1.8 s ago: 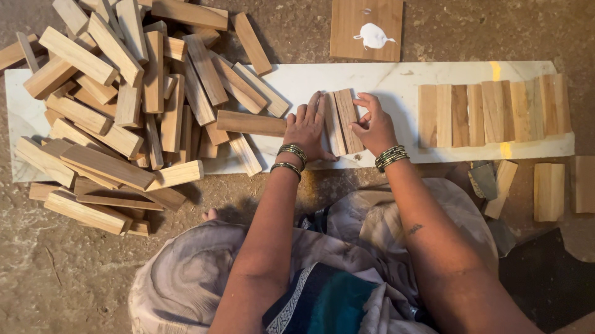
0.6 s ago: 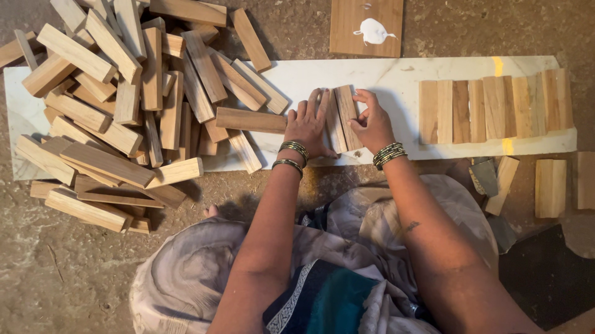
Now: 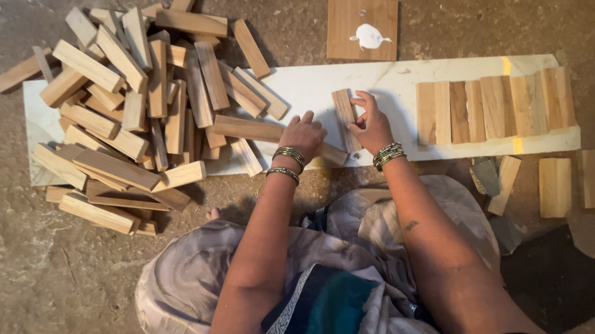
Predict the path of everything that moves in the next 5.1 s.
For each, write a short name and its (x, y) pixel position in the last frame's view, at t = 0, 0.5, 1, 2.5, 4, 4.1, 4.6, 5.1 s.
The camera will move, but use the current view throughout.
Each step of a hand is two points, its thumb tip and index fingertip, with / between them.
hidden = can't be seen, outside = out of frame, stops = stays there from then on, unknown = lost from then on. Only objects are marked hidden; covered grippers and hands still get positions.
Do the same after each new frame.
light wooden block: (326, 150) (316, 121) (321, 133) (334, 125) (319, 117) (325, 107) (328, 115) (330, 113)
pale grained wooden block: (347, 121) (349, 121) (347, 120) (343, 120) (336, 113) stops
left hand: (318, 141)/(321, 139) (324, 132)/(305, 118) (321, 174)/(323, 101) (338, 170)/(326, 94) (306, 102)/(304, 99) (305, 99)/(305, 96) (308, 94)/(315, 83) (312, 90)/(318, 79)
right hand: (349, 127)/(358, 93) (346, 127)/(356, 93) (349, 128)/(357, 94) (348, 129)/(356, 95) (389, 40)/(379, 16) (389, 34)/(387, 3) (353, 97)/(323, 72) (352, 102)/(324, 87)

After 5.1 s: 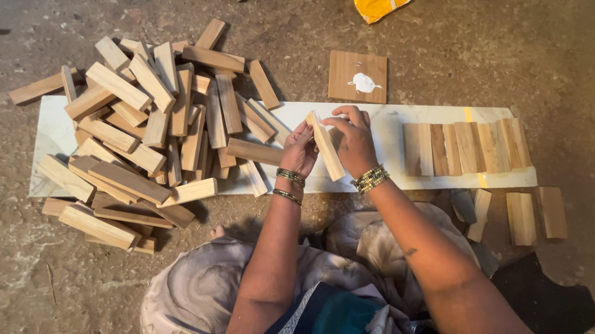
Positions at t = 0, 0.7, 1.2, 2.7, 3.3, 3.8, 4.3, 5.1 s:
light wooden block: (325, 147) (322, 145) (320, 144) (325, 161) (327, 161) (328, 160) (326, 160) (325, 147)
pale grained wooden block: (336, 139) (336, 139) (336, 139) (343, 153) (341, 154) (341, 154) (341, 154) (340, 144)
left hand: (310, 126)/(316, 116) (308, 124)/(313, 114) (306, 123)/(311, 113) (324, 156)/(304, 128) (333, 193)/(312, 134) (332, 193)/(314, 134) (333, 195)/(313, 134) (282, 127)/(268, 107)
right hand: (347, 137)/(324, 123) (354, 159)/(331, 144) (358, 180)/(331, 163) (343, 164)/(346, 145) (339, 162)/(342, 141) (339, 162)/(341, 143) (345, 160)/(345, 138) (323, 162)/(347, 130)

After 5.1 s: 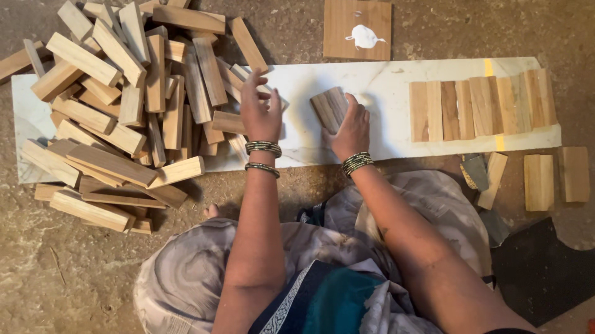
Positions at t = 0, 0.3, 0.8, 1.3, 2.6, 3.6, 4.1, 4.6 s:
light wooden block: (324, 112) (325, 113) (494, 125) (552, 216) hidden hidden hidden hidden
pale grained wooden block: (338, 108) (338, 108) (513, 127) (567, 223) hidden hidden hidden hidden
brown wooden block: (234, 123) (234, 123) (234, 123) (234, 123) (234, 123) (292, 113) (343, 108) (340, 114)
tan wooden block: (173, 112) (173, 112) (173, 112) (173, 112) (173, 112) (202, 104) (313, 110) (315, 118)
left hand: (276, 92)/(258, 70) (271, 92)/(252, 72) (266, 101)/(255, 76) (265, 124)/(259, 94) (134, 109)/(123, 99) (234, 125)/(204, 114) (325, 136)/(307, 105) (309, 163)/(305, 93)
right hand: (323, 128)/(349, 92) (324, 131)/(348, 95) (471, 149)/(524, 135) (546, 222)/(594, 225) (396, 110)/(411, 87) (302, 128)/(309, 94) (333, 121)/(347, 90) (341, 121)/(352, 92)

